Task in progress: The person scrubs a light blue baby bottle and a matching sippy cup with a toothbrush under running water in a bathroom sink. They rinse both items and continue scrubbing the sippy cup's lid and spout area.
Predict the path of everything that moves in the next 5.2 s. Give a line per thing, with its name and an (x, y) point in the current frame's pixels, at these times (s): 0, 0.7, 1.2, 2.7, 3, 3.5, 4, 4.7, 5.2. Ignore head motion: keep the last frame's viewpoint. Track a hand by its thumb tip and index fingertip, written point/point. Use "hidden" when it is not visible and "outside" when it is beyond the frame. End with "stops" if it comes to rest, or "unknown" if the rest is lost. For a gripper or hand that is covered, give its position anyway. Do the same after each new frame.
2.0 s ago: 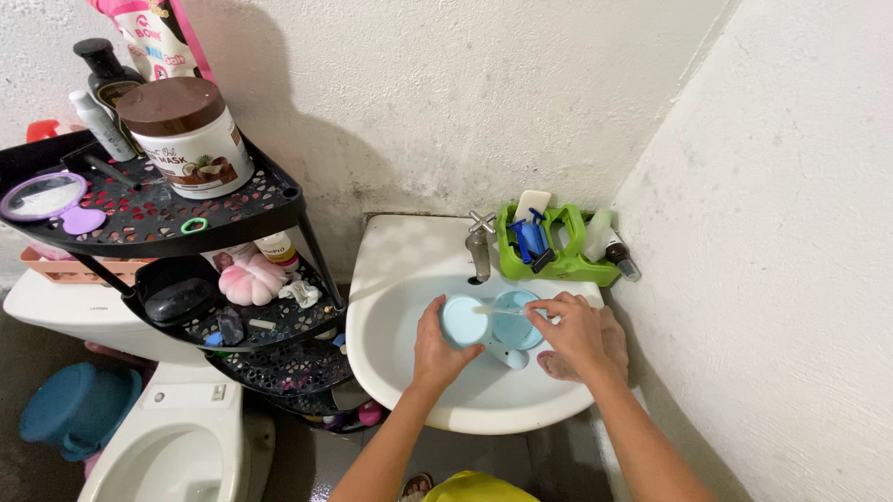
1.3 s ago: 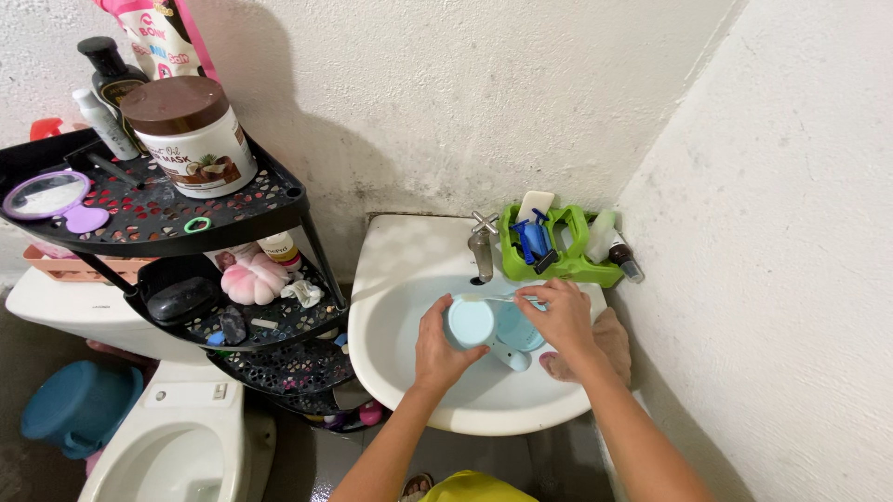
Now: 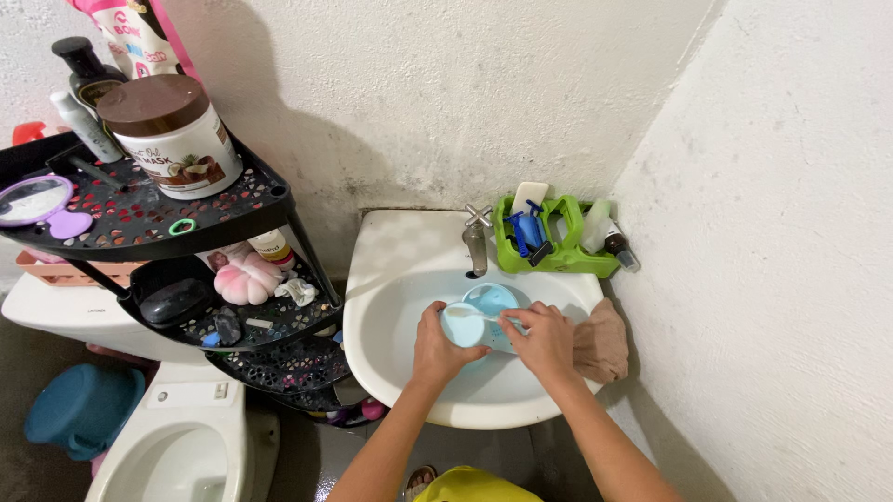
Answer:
light blue cup with handle: (467, 326) (472, 332) (477, 331) (473, 317) (471, 318) (471, 320) (472, 322) (478, 329) (485, 333)
white toothbrush: (486, 317) (491, 318) (487, 326) (484, 320) (482, 322) (483, 330) (501, 319) (509, 331) (505, 361)
left hand: (488, 353)/(441, 303) (476, 356)/(450, 301) (489, 360)/(457, 309) (486, 348)/(452, 294) (487, 350)/(450, 295) (484, 348)/(453, 296) (490, 351)/(453, 297) (490, 368)/(466, 303) (484, 375)/(473, 306)
right hand: (499, 322)/(504, 316) (508, 323)/(513, 319) (501, 334)/(506, 328) (501, 331)/(501, 320) (503, 337)/(501, 327) (498, 342)/(496, 331) (519, 336)/(518, 325) (530, 346)/(529, 337) (520, 368)/(517, 356)

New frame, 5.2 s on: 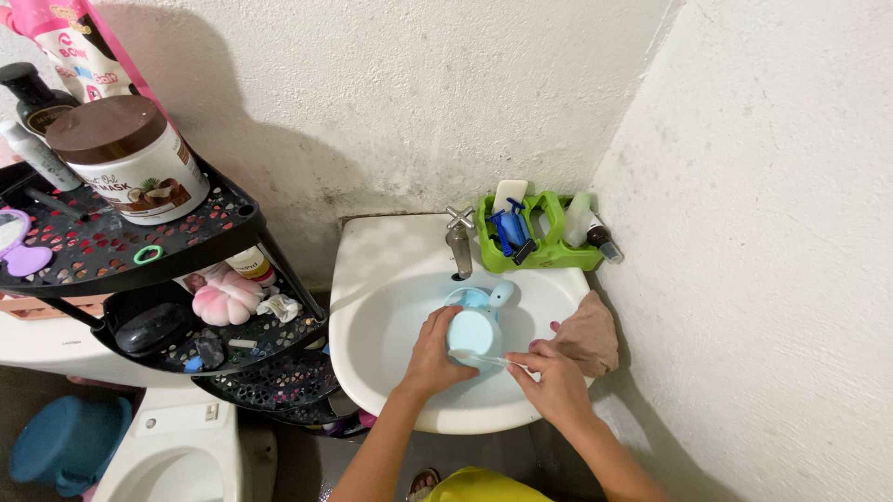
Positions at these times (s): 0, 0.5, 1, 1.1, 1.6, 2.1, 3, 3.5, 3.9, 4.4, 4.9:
light blue cup with handle: (473, 335) (467, 328) (464, 325) (465, 326) (467, 326) (472, 333) (474, 308) (475, 311) (477, 310) (468, 309) (470, 315)
white toothbrush: (495, 361) (509, 328) (511, 328) (512, 328) (492, 350) (493, 326) (437, 216) (433, 216) (433, 216) (426, 215) (423, 217)
left hand: (475, 377)/(459, 308) (484, 364)/(447, 301) (484, 359)/(446, 301) (484, 359)/(446, 301) (485, 357)/(445, 299) (485, 364)/(458, 301) (482, 295)/(454, 277) (484, 297)/(479, 281) (486, 276)/(468, 280) (462, 276)/(457, 281) (467, 283)/(460, 287)
right hand: (510, 367)/(507, 355) (535, 341)/(534, 327) (536, 344)/(538, 330) (537, 344)/(538, 331) (516, 362)/(516, 347) (514, 334)/(514, 328) (441, 224)/(464, 221) (447, 224)/(462, 218) stops

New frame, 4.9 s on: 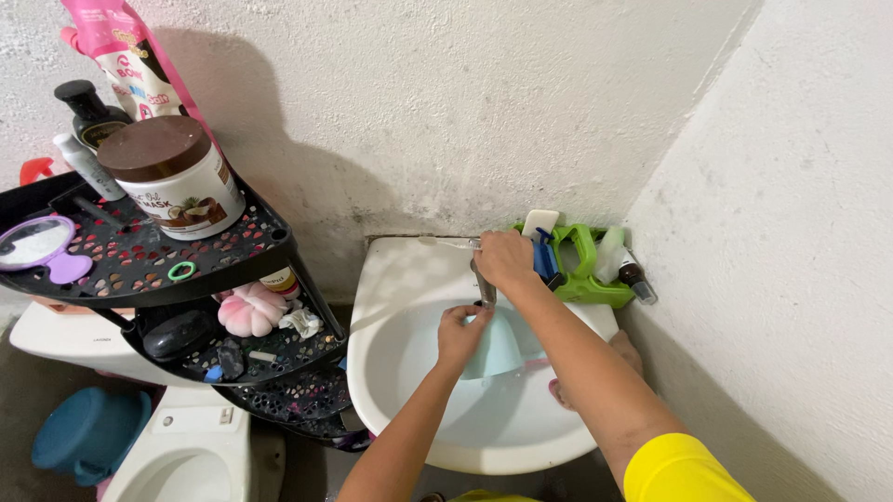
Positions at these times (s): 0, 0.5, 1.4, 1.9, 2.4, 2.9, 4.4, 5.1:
light blue cup with handle: (490, 346) (470, 366) (411, 261) (409, 272) stops
light blue perforated lid: (516, 345) (516, 345) (516, 345) (495, 343) (512, 349) (504, 340) (493, 386) (491, 388)
white toothbrush: (449, 243) (436, 294) (465, 319) (482, 321) (525, 321) (582, 320) (528, 352) (511, 356)
left hand: (489, 313)/(481, 315) (492, 382)/(479, 332) (426, 270)/(400, 246) (460, 325)/(462, 320) (467, 378)/(468, 364) (492, 330)/(479, 332) (483, 382)/(484, 355) (489, 388)/(491, 360)
right hand: (478, 252)/(488, 250) (460, 310)/(477, 315) (481, 334)/(483, 340) (483, 326)/(480, 323) (475, 320)/(481, 341) (491, 309)/(501, 304) (530, 365)/(523, 341) (518, 360)/(515, 352)

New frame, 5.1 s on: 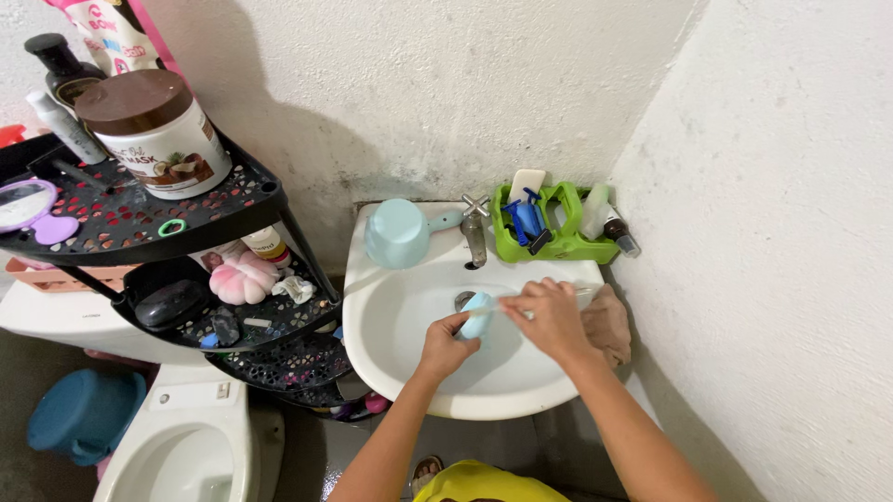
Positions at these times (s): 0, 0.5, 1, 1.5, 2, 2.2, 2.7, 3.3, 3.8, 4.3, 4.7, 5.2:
light blue perforated lid: (476, 315) (473, 312) (477, 314) (478, 312) (474, 314) (477, 312) (471, 303) (468, 301) (472, 306) (466, 304) (430, 298) (437, 304)
white toothbrush: (498, 308) (480, 333) (511, 298) (515, 290) (493, 312) (518, 292) (494, 312) (489, 326) (512, 291) (517, 301) (512, 308) (467, 301)
left hand: (478, 342)/(479, 316) (478, 340)/(478, 319) (472, 341)/(472, 329) (474, 342)/(473, 329) (478, 335)/(476, 319) (485, 331)/(475, 327) (477, 336)/(473, 321) (472, 335)/(470, 323) (468, 340)/(473, 330) (478, 328)/(468, 323) (441, 313)/(426, 302) (445, 322)/(433, 308)
right hand: (505, 311)/(502, 304) (484, 335)/(480, 326) (510, 303)/(509, 295) (518, 298)/(518, 288) (496, 319)/(496, 309) (522, 298)/(520, 290) (501, 316)/(499, 305) (491, 333)/(491, 320) (512, 295)/(513, 289) (503, 308)/(508, 303) (508, 318)/(508, 304) (464, 306)/(464, 303)

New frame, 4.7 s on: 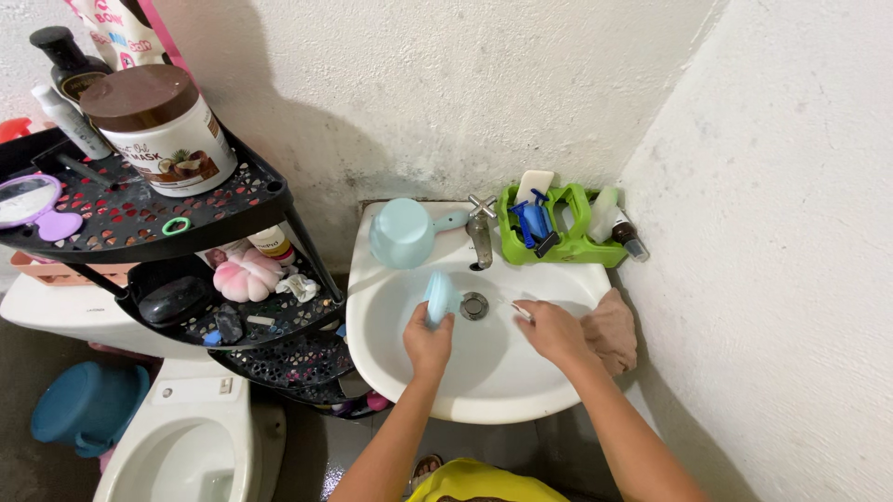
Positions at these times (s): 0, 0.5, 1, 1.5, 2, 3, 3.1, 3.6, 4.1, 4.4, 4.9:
light blue perforated lid: (440, 298) (446, 305) (464, 313) (480, 313) (487, 320) stops
white toothbrush: (522, 311) (475, 302) (509, 289) (495, 323) (521, 306) (529, 312) (536, 313) (505, 318) (493, 322) (517, 310) (496, 318)
left hand: (450, 314)/(435, 303) (454, 324)/(442, 308) (468, 332)/(458, 308) (486, 337)/(477, 315) (489, 336)/(480, 311) (488, 333)/(475, 306) stops
right hand: (518, 320)/(518, 307) (473, 307)/(472, 304) (523, 306)/(513, 289) (495, 329)/(497, 318) (522, 314)/(523, 305) (531, 321)/(534, 310) (535, 320)/(538, 310) (512, 327)/(513, 315) (498, 330)/(500, 316) (520, 318)/(523, 306) (503, 327)/(503, 312)

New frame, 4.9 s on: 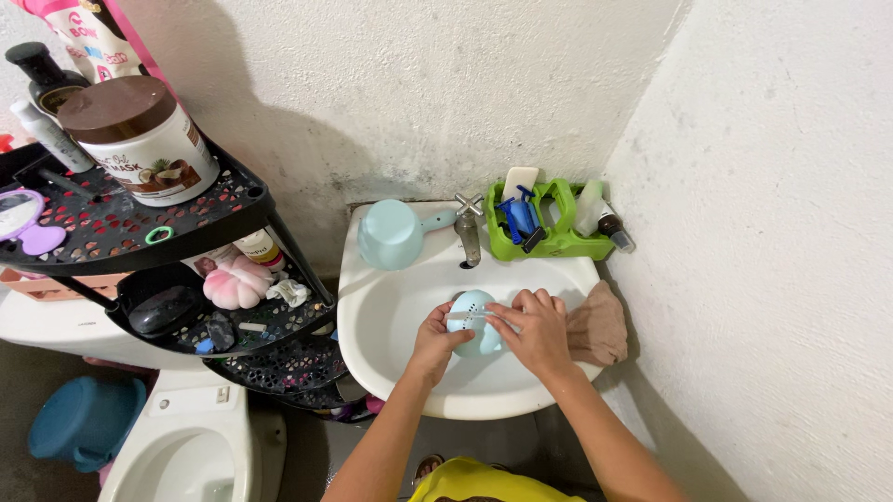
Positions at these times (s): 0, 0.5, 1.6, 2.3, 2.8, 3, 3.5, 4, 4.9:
white toothbrush: (481, 315) (488, 317) (483, 331) (488, 334) (499, 320) (492, 334) (499, 320) (510, 306) (511, 307)
left hand: (472, 333)/(461, 304) (434, 309)/(455, 299) (442, 303)/(452, 305) (453, 309)/(449, 307) (453, 311)/(449, 307) (453, 311)/(448, 308) (454, 312)/(452, 306) (454, 313)/(453, 307) (440, 304)/(456, 306)
right hand: (489, 324)/(489, 309) (497, 326)/(495, 312) (494, 335)/(488, 321) (499, 335)/(497, 323) (506, 325)/(505, 313) (498, 338)/(497, 324) (504, 325)/(507, 314) (517, 313)/(524, 304) (513, 314)/(520, 309)

